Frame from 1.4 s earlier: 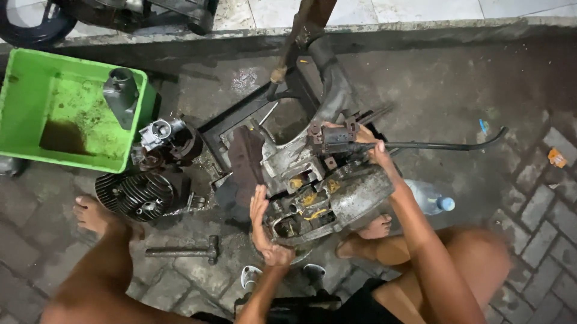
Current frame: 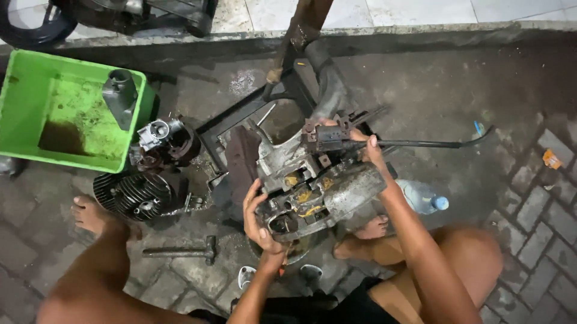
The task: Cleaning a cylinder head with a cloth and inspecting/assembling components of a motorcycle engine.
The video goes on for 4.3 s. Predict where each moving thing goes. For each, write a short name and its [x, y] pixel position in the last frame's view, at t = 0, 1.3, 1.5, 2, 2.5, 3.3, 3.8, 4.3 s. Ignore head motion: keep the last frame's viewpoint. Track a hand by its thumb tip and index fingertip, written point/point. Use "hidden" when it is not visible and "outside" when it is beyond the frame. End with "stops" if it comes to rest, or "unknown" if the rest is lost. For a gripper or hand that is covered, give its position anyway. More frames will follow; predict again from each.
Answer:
left hand: [260, 235]/[268, 198] [300, 248]/[293, 219] [299, 242]/[294, 226] [294, 248]/[286, 234] [293, 249]/[287, 234] [295, 246]/[286, 235] [293, 245]/[283, 235] [300, 250]/[285, 241]
right hand: [375, 151]/[332, 135] [415, 173]/[379, 170] [393, 167]/[376, 169] [380, 165]/[387, 191] [380, 165]/[381, 191] [372, 163]/[381, 195] [373, 162]/[391, 190] [373, 161]/[391, 188]

